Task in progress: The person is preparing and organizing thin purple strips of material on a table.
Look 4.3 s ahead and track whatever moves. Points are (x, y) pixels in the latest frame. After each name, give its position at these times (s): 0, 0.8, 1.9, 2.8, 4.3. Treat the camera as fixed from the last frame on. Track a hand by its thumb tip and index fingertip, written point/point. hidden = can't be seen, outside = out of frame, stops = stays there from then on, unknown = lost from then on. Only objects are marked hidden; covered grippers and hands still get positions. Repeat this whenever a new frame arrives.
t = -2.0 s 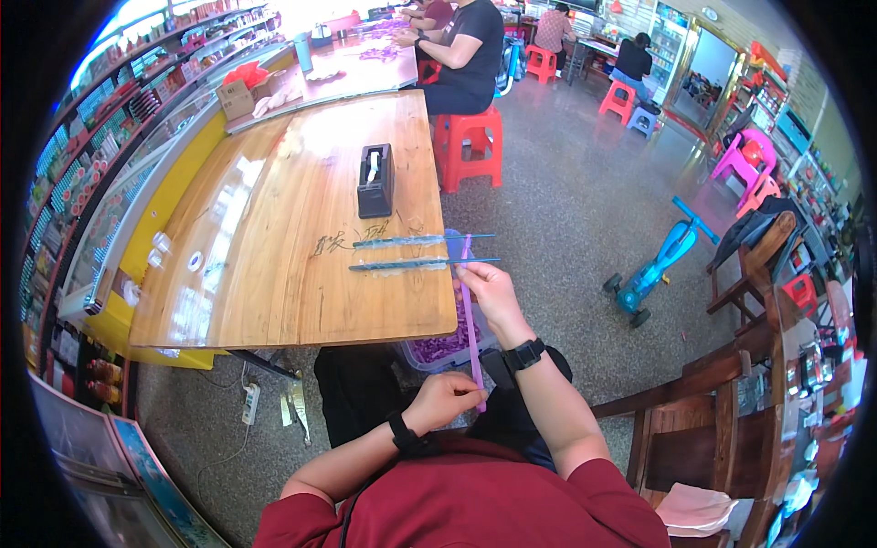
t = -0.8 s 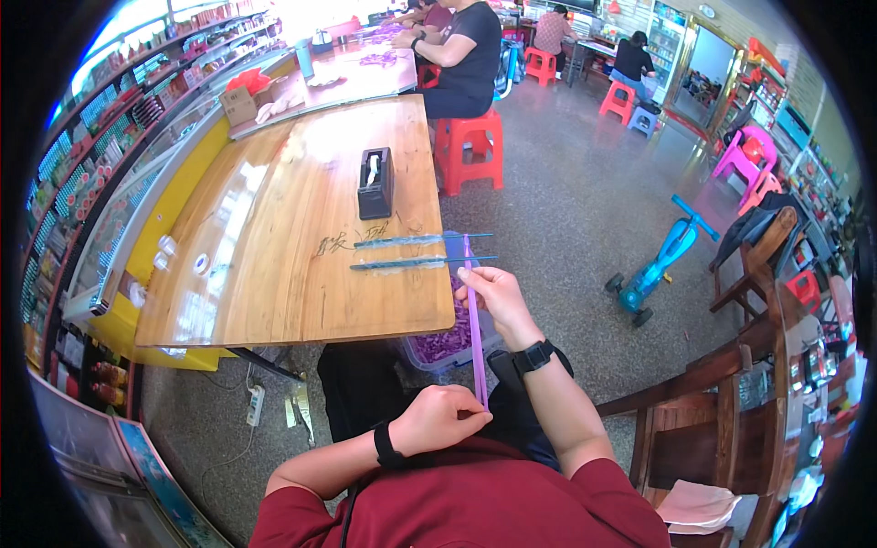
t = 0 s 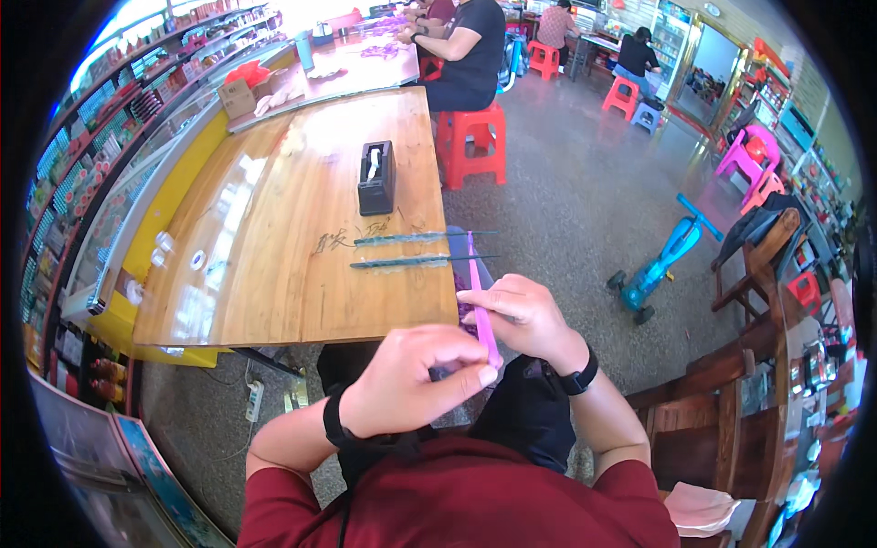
thin purple ribbon strip: (482, 318) (471, 235) (474, 270) (479, 292) (479, 254)
left hand: (485, 374)/(490, 365) (470, 228)/(470, 226) (472, 233)/(471, 236) stops
right hand: (484, 308)/(471, 288) (470, 200)/(464, 198) (471, 308)/(469, 307) (485, 361)/(479, 348) (483, 261)/(475, 261)

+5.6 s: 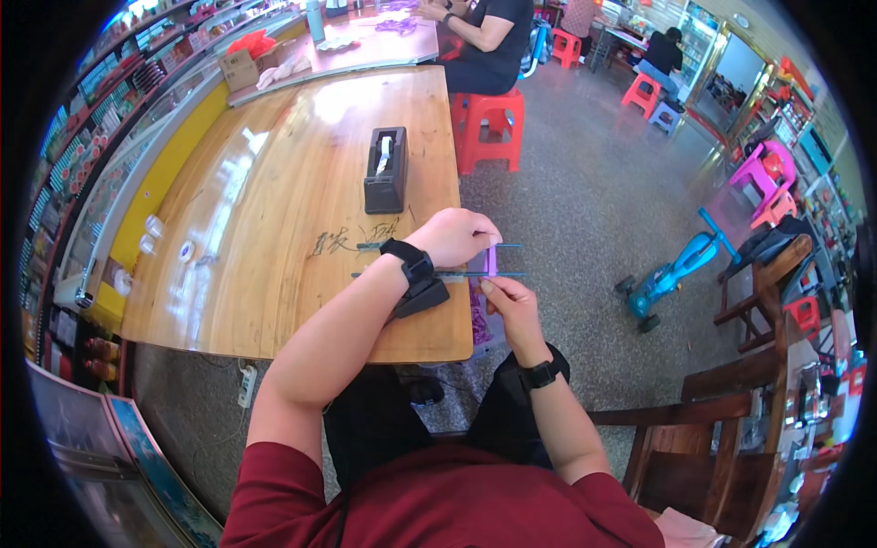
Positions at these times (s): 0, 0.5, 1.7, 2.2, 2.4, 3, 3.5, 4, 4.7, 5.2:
left hand: (492, 236)/(495, 238) (492, 238)/(490, 239) (495, 267)/(490, 284) (495, 269)/(490, 284) (495, 267)/(491, 280) (497, 265)/(492, 280) (487, 263)/(488, 283) (491, 266)/(488, 279) (504, 270)/(507, 285) (517, 274)/(511, 290)
right hand: (487, 286)/(480, 283) (490, 288)/(484, 282) (493, 288)/(486, 282) (497, 282)/(488, 280) (495, 285)/(488, 282) (497, 284)/(489, 282) (494, 283)/(484, 286) (498, 279)/(489, 287) (394, 158)/(403, 167) (390, 147)/(395, 154)

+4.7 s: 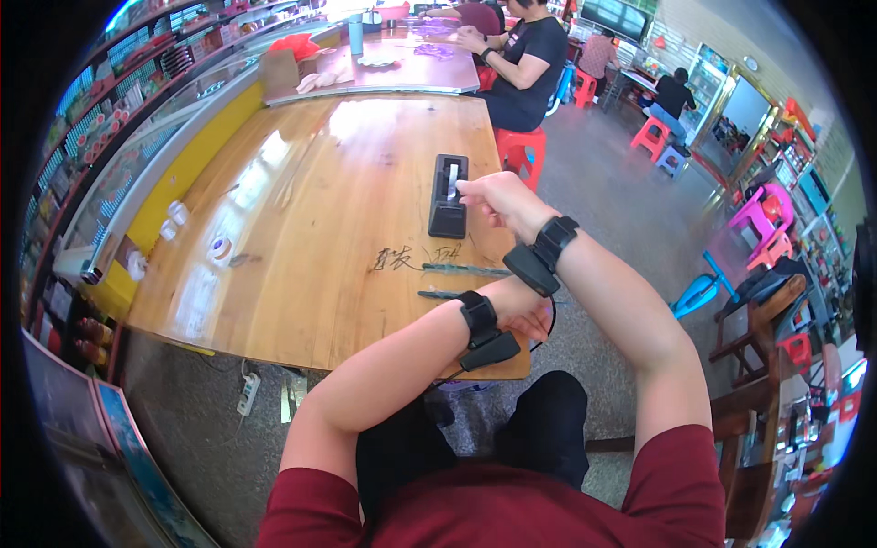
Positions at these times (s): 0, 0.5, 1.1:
small piece of adhesive tape: (455, 185) (453, 174) (456, 246)
right hand: (460, 185)/(465, 194) (458, 174)/(461, 181) (464, 241)/(469, 247)

